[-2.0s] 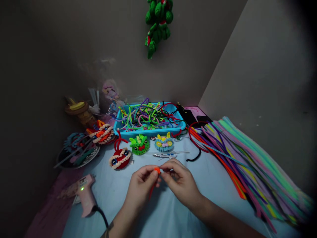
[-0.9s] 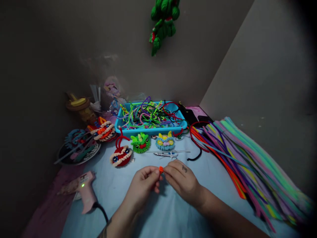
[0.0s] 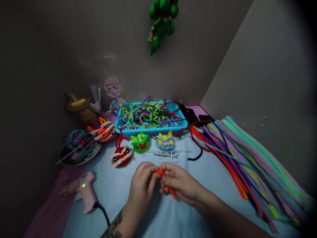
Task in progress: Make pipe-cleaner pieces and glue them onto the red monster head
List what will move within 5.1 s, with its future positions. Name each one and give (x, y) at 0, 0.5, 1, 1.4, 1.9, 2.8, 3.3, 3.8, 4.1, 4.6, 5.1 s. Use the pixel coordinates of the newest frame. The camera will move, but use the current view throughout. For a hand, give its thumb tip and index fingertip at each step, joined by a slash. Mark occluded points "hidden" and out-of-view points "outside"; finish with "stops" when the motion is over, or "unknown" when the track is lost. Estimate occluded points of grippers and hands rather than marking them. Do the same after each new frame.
short orange pipe cleaner: (161, 173) (159, 173) (160, 173) (162, 175) (162, 169) (162, 178) (161, 171) (156, 170) (157, 165) (160, 168) (157, 169)
left hand: (156, 173)/(161, 174) (155, 170)/(158, 175) (159, 169)/(159, 173) (162, 172)/(160, 172) (160, 171)/(160, 170) (163, 175)/(157, 172) (157, 174)/(163, 169) (156, 170)/(156, 169) (155, 166)/(153, 162) (158, 168)/(158, 172) (155, 168)/(156, 171)
right hand: (161, 177)/(161, 176) (162, 177)/(166, 180) (163, 176)/(160, 176) (161, 176)/(162, 174) (164, 170)/(162, 173) (163, 176)/(161, 179) (161, 170)/(161, 174) (161, 178)/(162, 184) (167, 173)/(162, 172) (173, 168)/(166, 166) (161, 171)/(159, 175)

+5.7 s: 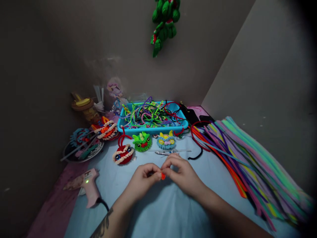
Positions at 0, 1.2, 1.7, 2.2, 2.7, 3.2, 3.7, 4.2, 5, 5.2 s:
short orange pipe cleaner: (163, 177) (161, 166) (160, 166) (162, 166) (162, 167) (161, 169) (164, 173) (161, 166) (162, 170) (162, 169)
left hand: (164, 174)/(162, 178) (160, 167)/(158, 167) (158, 168)/(160, 168) (161, 168)/(160, 169) (160, 168)/(159, 170) (160, 170)/(159, 170) (164, 172)/(161, 172) (159, 166)/(158, 163) (158, 170)/(161, 170) (158, 170)/(162, 168)
right hand: (164, 168)/(164, 173) (164, 166)/(162, 168) (164, 166)/(160, 167) (164, 164)/(161, 165) (164, 160)/(164, 168) (163, 173)/(163, 178) (162, 163)/(166, 169) (161, 169)/(161, 170) stops

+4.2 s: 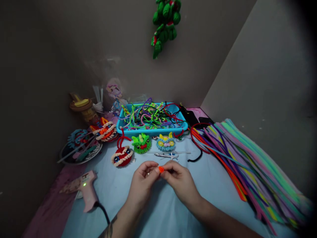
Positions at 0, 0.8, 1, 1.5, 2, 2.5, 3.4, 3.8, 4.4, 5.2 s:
short orange pipe cleaner: (161, 169) (162, 173) (162, 172) (159, 173) (157, 170) (158, 172) (160, 169) (161, 174) (164, 182) (162, 174)
left hand: (159, 168)/(158, 166) (157, 173)/(161, 173) (158, 173)/(162, 171) (160, 173)/(164, 171) (160, 170)/(160, 170) (159, 171)/(161, 172) (161, 170)/(163, 164) (165, 178)/(163, 160) (167, 186)/(161, 164) (165, 173)/(169, 177)
right hand: (161, 171)/(161, 173) (162, 173)/(161, 174) (161, 173)/(161, 175) (161, 174)/(164, 176) (161, 168)/(162, 172) (161, 169)/(165, 175) (162, 170)/(163, 171) (163, 173)/(162, 171) (162, 184)/(163, 183) (168, 175)/(163, 177)

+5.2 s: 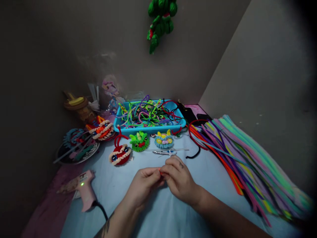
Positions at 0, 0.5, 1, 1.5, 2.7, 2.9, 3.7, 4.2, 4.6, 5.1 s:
short orange pipe cleaner: (160, 171) (163, 179) (160, 177) (160, 173) (161, 178) (161, 180) (161, 173) (160, 172) (161, 171) (162, 178)
left hand: (163, 171)/(167, 174) (165, 180)/(165, 182) (163, 177)/(159, 179) (164, 173)/(167, 171) (164, 175)/(164, 181) (162, 180)/(164, 173) (162, 171)/(164, 175) (160, 169)/(164, 177) (159, 167)/(164, 175) (165, 175)/(163, 179)
right hand: (167, 172)/(161, 174) (161, 178)/(165, 181) (162, 176)/(155, 175) (165, 173)/(159, 174) (164, 178)/(157, 175) (164, 178)/(159, 180) (164, 171)/(158, 163) (164, 171)/(159, 163) (163, 171)/(160, 170) (167, 175)/(158, 175)

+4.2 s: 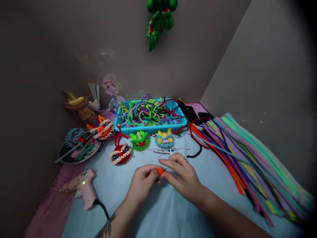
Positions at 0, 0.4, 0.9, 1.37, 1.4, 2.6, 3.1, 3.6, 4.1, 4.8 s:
short orange pipe cleaner: (160, 171) (161, 170) (163, 177) (161, 172) (160, 171) (161, 177) (163, 179) (163, 180) (161, 175) (161, 182)
left hand: (161, 168)/(164, 176) (159, 167)/(164, 175) (166, 175)/(163, 179) (163, 170)/(164, 176) (162, 169)/(163, 175) (163, 176)/(162, 180) (164, 177)/(162, 184) (166, 179)/(166, 184) (164, 174)/(166, 177) (163, 182)/(162, 183)
right hand: (164, 171)/(160, 162) (164, 170)/(161, 169) (167, 174)/(158, 175) (165, 173)/(158, 170) (164, 173)/(158, 168) (164, 177)/(157, 177) (166, 179)/(158, 179) (165, 181)/(162, 181) (167, 174)/(160, 170) (166, 181)/(160, 182)

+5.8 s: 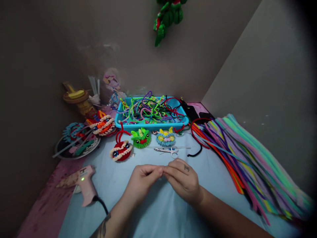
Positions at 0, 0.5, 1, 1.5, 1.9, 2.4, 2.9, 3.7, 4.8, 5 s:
short orange pipe cleaner: (163, 173) (164, 174) (163, 171) (162, 172) (160, 171) (163, 175) (162, 170) (161, 168) (124, 155) (122, 152)
left hand: (165, 170)/(168, 175) (165, 171)/(167, 174) (165, 170)/(165, 177) (164, 170)/(167, 173) (160, 168)/(163, 169) (164, 173)/(164, 179) (164, 171)/(165, 173) (162, 169)/(163, 167) (177, 212)/(171, 206) (182, 213)/(167, 208)
right hand: (167, 172)/(160, 169) (168, 175)/(162, 170) (167, 172)/(162, 169) (167, 172)/(160, 168) (165, 173)/(159, 164) (165, 175)/(162, 173) (165, 173)/(161, 168) (166, 170)/(163, 166) (126, 156)/(125, 155) (124, 153)/(123, 152)

